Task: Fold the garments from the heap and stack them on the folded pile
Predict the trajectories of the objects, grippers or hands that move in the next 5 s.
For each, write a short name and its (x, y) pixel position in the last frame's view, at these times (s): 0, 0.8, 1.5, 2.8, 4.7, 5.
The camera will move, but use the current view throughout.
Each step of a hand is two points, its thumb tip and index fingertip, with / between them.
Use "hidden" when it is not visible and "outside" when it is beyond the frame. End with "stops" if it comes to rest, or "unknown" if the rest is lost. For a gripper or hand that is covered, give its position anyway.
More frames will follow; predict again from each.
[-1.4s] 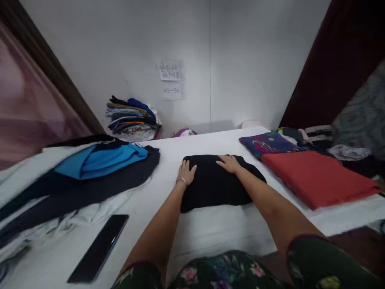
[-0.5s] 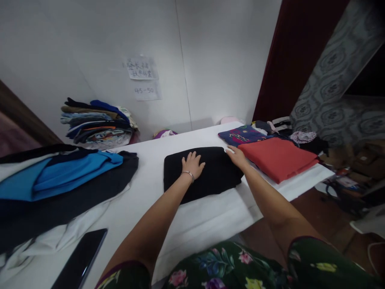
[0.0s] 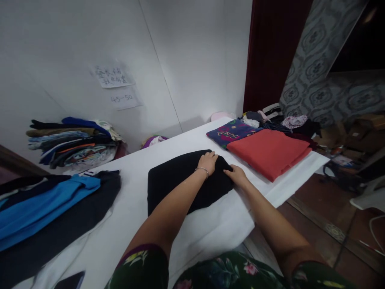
folded black garment: (188, 181) (192, 179) (190, 184) (190, 184) (194, 205) (196, 206)
left hand: (214, 163)/(218, 156) (213, 159)/(217, 159) (200, 161)/(202, 154) (161, 194)/(164, 196) (161, 230)/(177, 224) (157, 241)/(176, 226)
right hand: (224, 170)/(225, 171) (226, 172)/(224, 169) (223, 173)/(226, 180) (235, 192)/(235, 181) (227, 165)/(227, 165) (227, 175)/(224, 168)

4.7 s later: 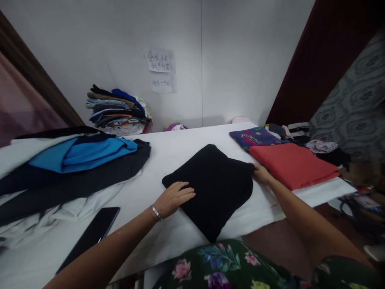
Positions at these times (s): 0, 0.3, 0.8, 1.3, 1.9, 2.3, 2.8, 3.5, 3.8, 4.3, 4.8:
folded black garment: (212, 186) (215, 187) (213, 188) (213, 187) (194, 178) (193, 177) (192, 180) (187, 182) (188, 177) (188, 179) (186, 181)
left hand: (183, 196)/(197, 195) (178, 203)/(196, 197) (172, 214)/(187, 199) (185, 185)/(186, 185) (165, 169)/(160, 170) (176, 173)/(169, 165) (179, 178)/(175, 169) (163, 178)/(169, 180) (166, 173)/(171, 174) (166, 180)/(170, 178) (172, 184)/(169, 179)
right hand: (248, 163)/(246, 163) (249, 170)/(246, 164) (238, 180)/(236, 174) unknown

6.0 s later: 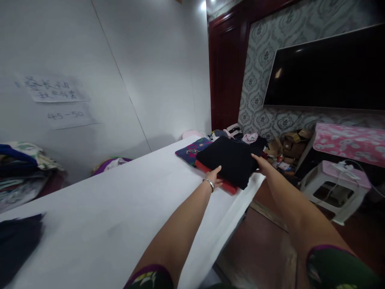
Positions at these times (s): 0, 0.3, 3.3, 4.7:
folded black garment: (232, 158) (231, 157) (194, 145) (188, 155)
left hand: (221, 163)/(217, 168) (215, 158)/(212, 162) (194, 152)/(185, 152) outside
right hand: (250, 155)/(251, 156) (249, 154)/(251, 150) (199, 145)/(200, 138) (140, 288)/(127, 286)

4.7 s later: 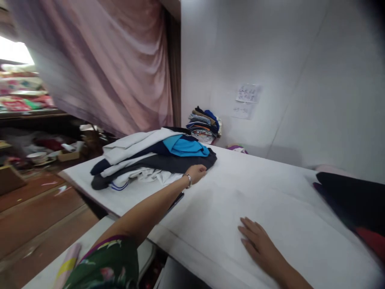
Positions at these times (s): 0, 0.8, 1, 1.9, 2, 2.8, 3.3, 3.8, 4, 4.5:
white hoodie with black sleeves and hood: (140, 141) (139, 140) (146, 135) (226, 164) (238, 183) (254, 212) (247, 209) (252, 211) (253, 211) (263, 206)
left hand: (206, 173)/(207, 171) (155, 142)/(151, 140) (150, 136)/(147, 139) (277, 173)/(275, 172) (299, 219)/(295, 217) (235, 190)/(236, 183) (230, 192)/(225, 180) (229, 191)/(225, 181) (228, 188)/(229, 184) (262, 207)/(268, 201)

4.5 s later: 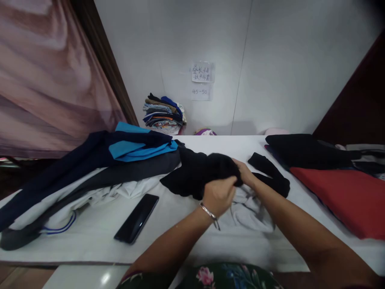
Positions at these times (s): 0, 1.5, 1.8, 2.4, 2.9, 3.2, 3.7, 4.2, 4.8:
white hoodie with black sleeves and hood: (232, 186) (240, 175) (233, 179) (236, 176) (236, 176) (236, 176) (236, 176) (236, 176) (234, 181)
left hand: (231, 186)/(236, 179) (173, 124)/(177, 126) (179, 136)/(179, 137) (222, 180)/(222, 164) (237, 189)/(236, 171) (238, 189)/(238, 172) (236, 191)/(241, 178) (210, 185)/(203, 180) (209, 191)/(207, 191)

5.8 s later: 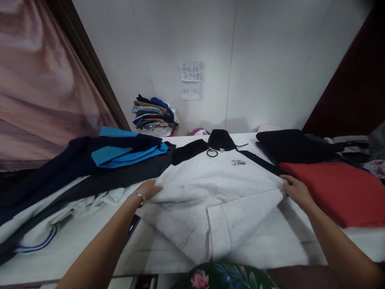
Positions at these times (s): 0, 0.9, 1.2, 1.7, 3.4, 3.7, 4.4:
white hoodie with black sleeves and hood: (217, 191) (217, 186) (210, 178) (210, 183) hidden (221, 197) (221, 197)
left hand: (161, 184)/(158, 183) (181, 153)/(179, 151) (165, 134)/(161, 133) (179, 161)/(176, 158) (189, 178)/(182, 176) (181, 169)/(180, 169) (189, 163)/(187, 157)
right hand: (284, 185)/(278, 176) (241, 156)/(243, 154) (245, 135)/(247, 132) (244, 166)/(242, 163) unknown

